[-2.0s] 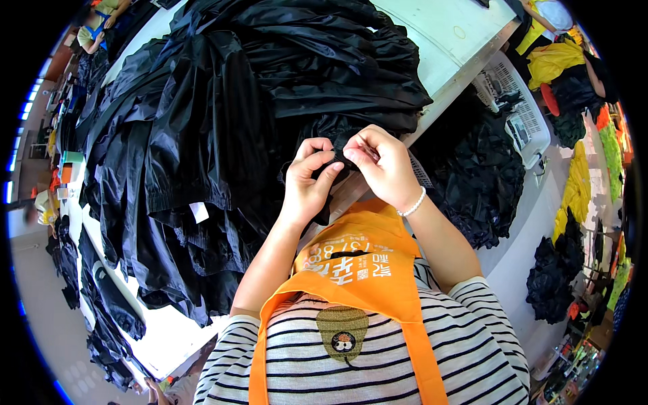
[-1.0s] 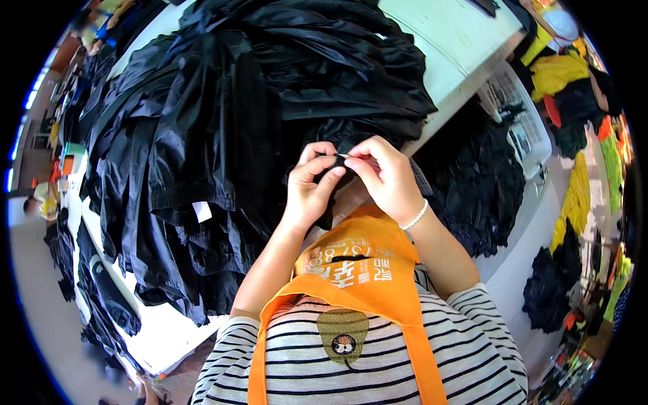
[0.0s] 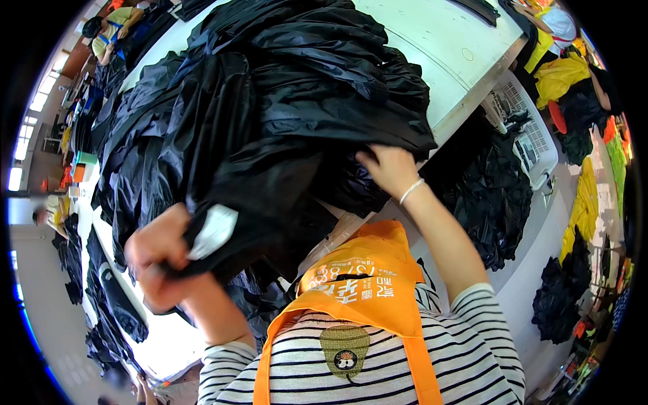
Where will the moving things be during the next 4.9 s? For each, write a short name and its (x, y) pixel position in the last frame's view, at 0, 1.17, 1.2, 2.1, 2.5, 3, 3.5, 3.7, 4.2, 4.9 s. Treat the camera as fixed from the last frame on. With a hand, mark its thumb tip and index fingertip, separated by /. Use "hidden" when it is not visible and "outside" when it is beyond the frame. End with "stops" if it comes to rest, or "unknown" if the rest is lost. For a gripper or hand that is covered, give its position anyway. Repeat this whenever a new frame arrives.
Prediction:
small thread snips: hidden (363, 196) (366, 195) (387, 165) (385, 118) (386, 137) (387, 165) (344, 186) (330, 190) (313, 187)
black elastic-waist pants: (268, 177) (214, 160) stops
black elastic-waist pants: (349, 152) (357, 164) (353, 161) (340, 162) (297, 177) (328, 163) (325, 166) (318, 163) (309, 162) (301, 162)
left hand: (154, 273)/(166, 264) (346, 199)/(342, 174) (342, 205)/(337, 183) (333, 191)/(325, 179) (268, 213)/(267, 198) (309, 200)/(300, 173) (302, 201)/(287, 194) (300, 201)/(288, 196) (303, 201)/(296, 195) (300, 199)/(293, 199)
right hand: (358, 158)/(363, 143) (366, 201)/(361, 191) (367, 196)/(362, 187) (369, 178)/(368, 171) (379, 131)/(390, 125) (374, 147)/(375, 150) (375, 178)/(382, 158) (338, 193)/(343, 182) (323, 197)/(329, 190) (312, 192)/(317, 184)

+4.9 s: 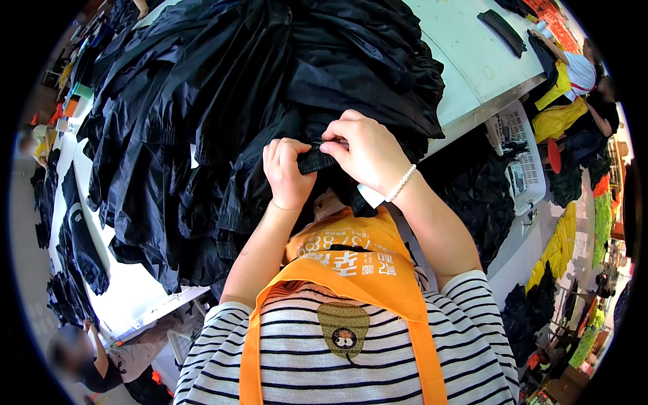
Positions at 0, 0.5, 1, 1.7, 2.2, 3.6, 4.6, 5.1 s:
small thread snips: (329, 143) (403, 141) (406, 170) (409, 146) (420, 158) (412, 159) (399, 170) (395, 170)
black elastic-waist pants: (322, 116) (333, 117) (377, 123) (359, 108) (361, 114) (354, 121) (358, 126) (355, 127)
left hand: (309, 155)/(305, 150) (308, 140)/(296, 135) (380, 142)/(377, 113) (385, 187)/(399, 130) (388, 176)/(391, 136) (377, 170)/(376, 165) stops
right hand: (328, 147)/(334, 142) (371, 135)/(381, 138) (389, 163)/(391, 176) (402, 125)/(402, 139) (399, 149)/(405, 147) (399, 147)/(397, 155) (391, 171)/(393, 168) (385, 174)/(388, 167)

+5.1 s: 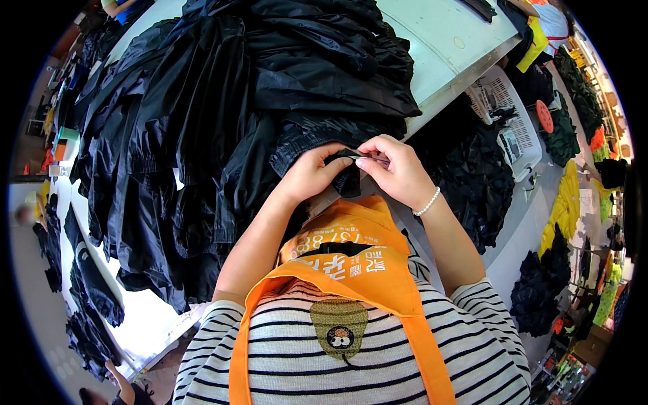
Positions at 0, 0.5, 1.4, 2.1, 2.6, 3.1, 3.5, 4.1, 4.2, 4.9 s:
small thread snips: (371, 157) (372, 158) (390, 142) (374, 153) (369, 161) (370, 163) (360, 163) (367, 166) (360, 157) (325, 115)
black elastic-waist pants: (324, 122) (325, 122) (324, 125) (323, 126) (324, 126) (324, 127) (324, 126) (322, 122) (323, 121) (294, 116)
left hand: (348, 160)/(353, 155) (348, 161)/(351, 155) (344, 158)/(337, 152) (345, 165)/(345, 161) (344, 169)/(351, 158) (339, 172)/(349, 151) (339, 173)/(350, 146) (335, 166)/(335, 135) (332, 163)/(319, 136) (307, 164)/(317, 160)
right hand: (361, 162)/(363, 155) (362, 161)/(364, 155) (377, 142)/(382, 137) (366, 158)/(371, 153) (354, 164)/(360, 155) (367, 165)/(372, 160) (357, 167)/(361, 160) (349, 170)/(353, 161) (343, 161)/(350, 157) (309, 113)/(308, 110)

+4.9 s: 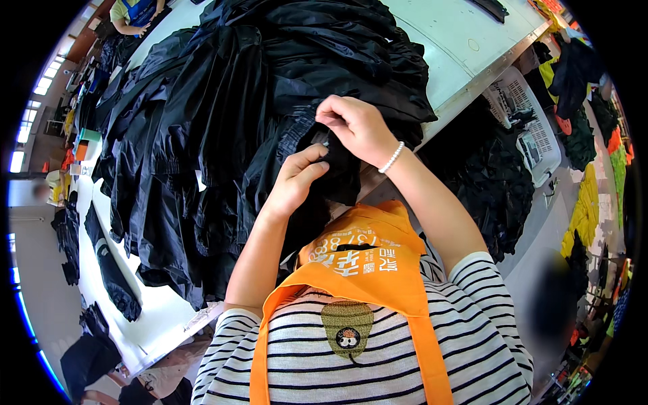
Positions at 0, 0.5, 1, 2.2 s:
small thread snips: (341, 120) (368, 130) (376, 131) hidden
black elastic-waist pants: (312, 122) (319, 116) stops
left hand: (325, 168)/(334, 165) (317, 162)/(322, 156) stops
right hand: (326, 119)/(325, 116) (342, 122)/(336, 121) (355, 127)/(354, 129) (351, 144)/(346, 130)

